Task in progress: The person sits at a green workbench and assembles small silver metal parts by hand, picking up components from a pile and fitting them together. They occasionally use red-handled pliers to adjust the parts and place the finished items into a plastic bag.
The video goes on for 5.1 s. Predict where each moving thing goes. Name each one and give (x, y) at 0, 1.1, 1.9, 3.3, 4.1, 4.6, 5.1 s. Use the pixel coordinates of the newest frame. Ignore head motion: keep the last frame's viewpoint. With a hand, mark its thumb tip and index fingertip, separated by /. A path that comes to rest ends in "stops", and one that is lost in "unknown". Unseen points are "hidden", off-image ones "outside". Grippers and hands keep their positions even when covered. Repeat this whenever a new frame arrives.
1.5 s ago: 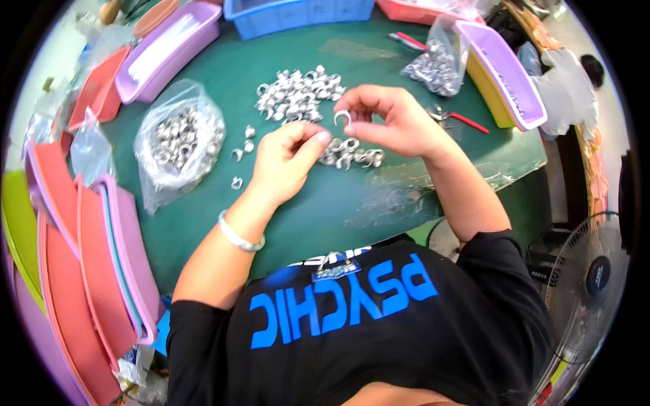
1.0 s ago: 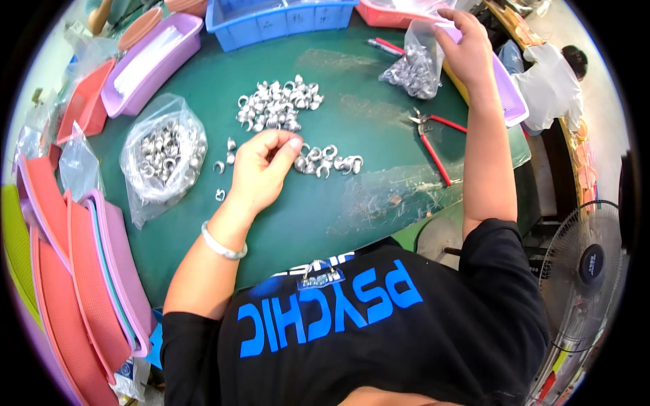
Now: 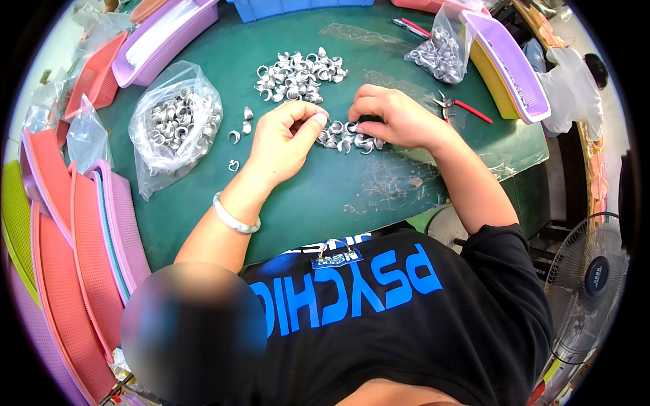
silver open ring: (352, 127) (316, 96) (316, 99) (304, 108) hidden hidden hidden
silver open ring: hidden hidden hidden (323, 122) (317, 105) (319, 108) (323, 103)
left hand: (321, 118)/(325, 116) (305, 102)/(316, 105) (314, 105)/(324, 104) (294, 105)/(297, 91) (313, 108)/(318, 108) (314, 110)/(317, 110) (324, 115)/(325, 109)
right hand: (365, 130)/(357, 119) (324, 103)/(313, 91) (327, 111)/(321, 92) (332, 119)/(328, 114) (331, 110)/(321, 95) (327, 120)/(321, 103) (334, 116)/(325, 89)

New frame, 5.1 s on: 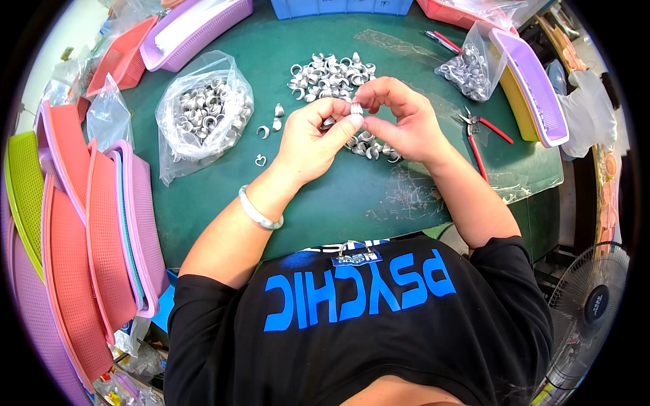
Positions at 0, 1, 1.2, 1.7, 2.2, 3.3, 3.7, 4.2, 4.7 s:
silver open ring: (356, 109) (356, 109) (348, 100) (328, 106) hidden hidden hidden hidden hidden
silver open ring: hidden hidden hidden (379, 129) (376, 131) (361, 108) stops
left hand: (357, 120)/(358, 115) (354, 122)/(356, 108) (342, 109)/(353, 101) (328, 108)/(342, 97) (334, 110)/(344, 107) (349, 116)/(356, 115) (354, 118)/(360, 116) (358, 121)/(361, 115) (359, 121)/(360, 115)
right hand: (365, 122)/(360, 95) (367, 117)/(359, 83) (371, 110)/(361, 85) (382, 135)/(374, 123) (380, 137)/(371, 130) (366, 121)/(359, 106) (362, 119)/(354, 102) stops

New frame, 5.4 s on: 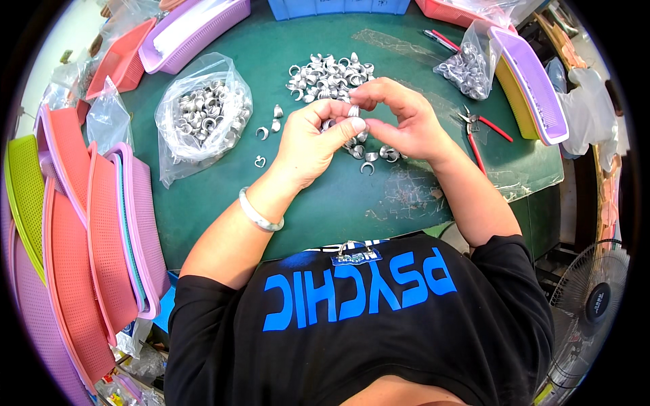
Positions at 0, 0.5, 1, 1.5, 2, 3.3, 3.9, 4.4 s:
silver open ring: hidden hidden (379, 130) (361, 113) (350, 105) (358, 109) (355, 112) (319, 107)
left hand: (360, 123)/(358, 114) (360, 128)/(355, 104) (330, 106)/(336, 104) (359, 121)/(357, 122) (353, 115)/(347, 109) (358, 121)/(354, 113) (359, 123)/(357, 105) (328, 110)/(335, 97)
right hand: (367, 123)/(355, 97) (368, 123)/(356, 96) (389, 131)/(379, 117) (368, 120)/(368, 108) (365, 118)/(361, 101) (365, 120)/(362, 92) (378, 111)/(364, 93) (379, 134)/(366, 123)

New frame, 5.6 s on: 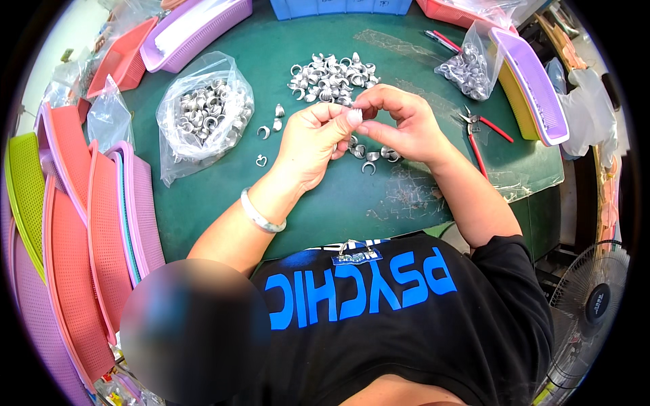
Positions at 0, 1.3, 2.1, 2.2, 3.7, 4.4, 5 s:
silver open ring: (356, 115) (360, 111) (331, 92) (317, 90) hidden hidden hidden
left hand: (352, 110)/(354, 119) (359, 114)/(361, 112) (327, 102)/(334, 87) (312, 98)/(323, 81) (341, 103)/(342, 108) (355, 116)/(356, 102) (357, 120)/(359, 98)
right hand: (362, 128)/(359, 109) (368, 124)/(359, 101) (371, 113)/(362, 96) (369, 118)/(360, 104) (357, 118)/(354, 90) (367, 116)/(359, 82) (368, 115)/(357, 86)

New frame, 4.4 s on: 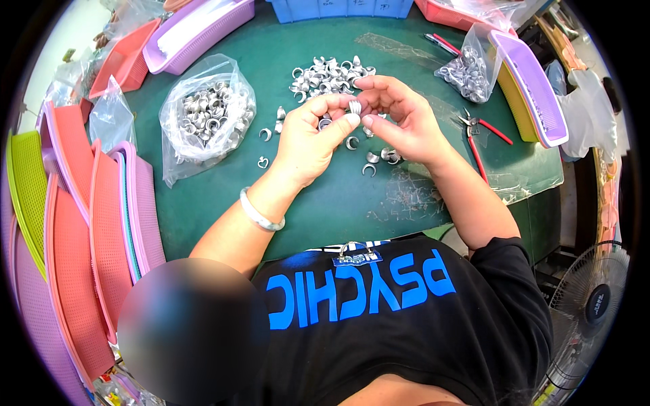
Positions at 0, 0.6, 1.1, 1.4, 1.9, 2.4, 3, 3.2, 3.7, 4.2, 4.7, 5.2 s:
handful of silver rings: (325, 123) (327, 126) (328, 127) (329, 128) (329, 128) (326, 128) (314, 120) (256, 93) hidden hidden hidden hidden
silver open ring: hidden hidden hidden hidden hidden hidden (380, 114) (380, 114) (380, 115) (372, 105) (372, 115) (361, 115)
left hand: (355, 119)/(356, 105) (357, 123)/(359, 101) (360, 124)/(356, 107) (361, 122)/(358, 115) (361, 122)/(356, 118) (360, 123)/(350, 124) (314, 92)/(329, 93) (251, 67)/(262, 67) (213, 90)/(208, 85) (316, 113)/(313, 92) (370, 117)/(369, 101) (358, 113)/(356, 102)
right hand: (367, 119)/(359, 85) (368, 117)/(358, 89) (368, 116)/(362, 85) (367, 120)/(361, 86) (369, 121)/(359, 88) (366, 121)/(356, 94) (378, 105)/(367, 85) (388, 106)/(375, 98) (389, 119)/(376, 110) (374, 108)/(366, 96) (382, 103)/(367, 106) (374, 119)/(360, 111)

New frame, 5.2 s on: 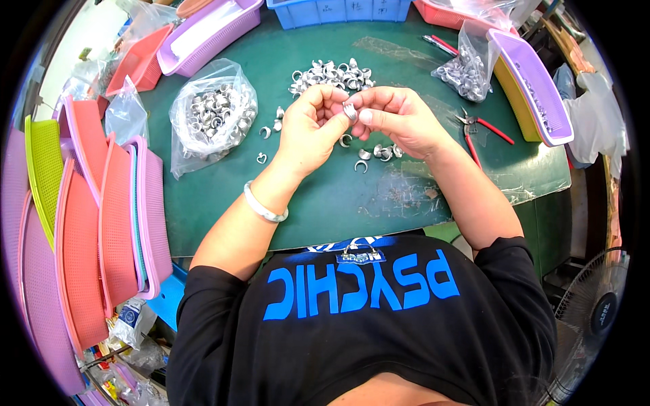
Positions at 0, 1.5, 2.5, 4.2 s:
silver open ring: hidden hidden (379, 104) (352, 113)
left hand: (349, 111)/(347, 100) (354, 122)/(358, 117) (337, 118)/(345, 109) (350, 127)/(350, 107)
right hand: (363, 116)/(351, 109) (364, 124)/(353, 104) (387, 108)/(381, 97) (360, 120)/(354, 99)

